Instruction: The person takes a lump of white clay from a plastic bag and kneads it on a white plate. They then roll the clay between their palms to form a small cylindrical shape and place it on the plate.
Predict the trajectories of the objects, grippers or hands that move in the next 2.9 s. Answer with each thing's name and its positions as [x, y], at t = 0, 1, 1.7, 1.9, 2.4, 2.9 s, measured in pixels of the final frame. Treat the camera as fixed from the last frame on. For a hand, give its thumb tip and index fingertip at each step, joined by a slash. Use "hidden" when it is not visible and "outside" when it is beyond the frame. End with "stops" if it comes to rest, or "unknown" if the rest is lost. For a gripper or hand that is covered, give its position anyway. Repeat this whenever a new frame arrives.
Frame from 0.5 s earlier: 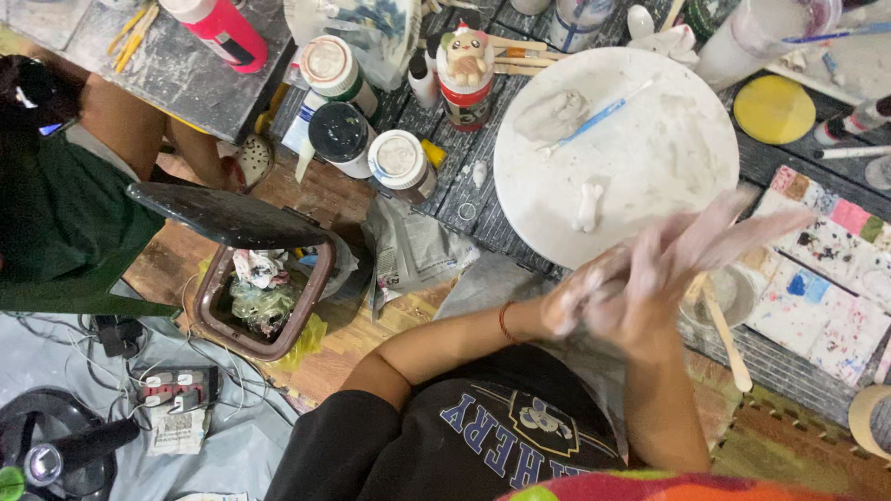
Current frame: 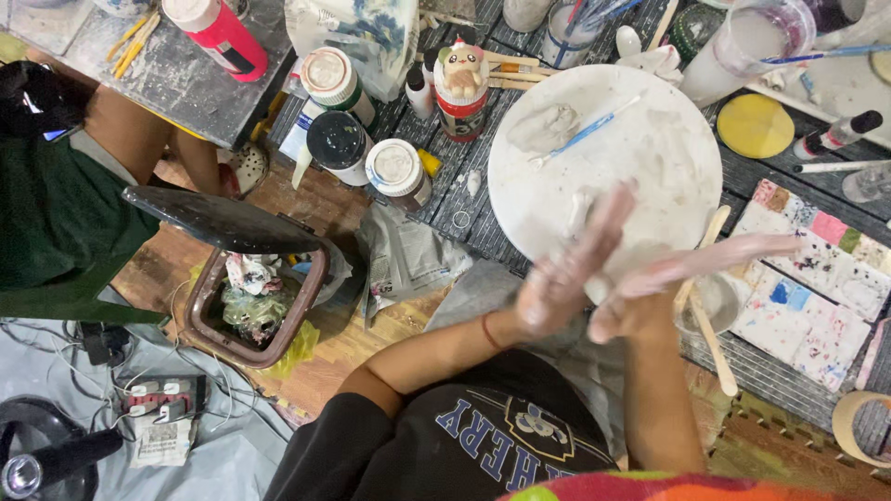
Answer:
small white clay ball: hidden hidden [601, 298] [583, 305] [601, 320] [608, 336]
left hand: [548, 244]/[610, 184] [551, 242]/[619, 159] [572, 261]/[643, 214] [567, 230]/[630, 209] [604, 252]/[667, 239] [605, 366]/[622, 328]
right hand: [598, 298]/[648, 216] [545, 353]/[567, 252] [621, 311]/[632, 204] [675, 315]/[650, 218] [574, 328]/[609, 310] [594, 342]/[608, 318]

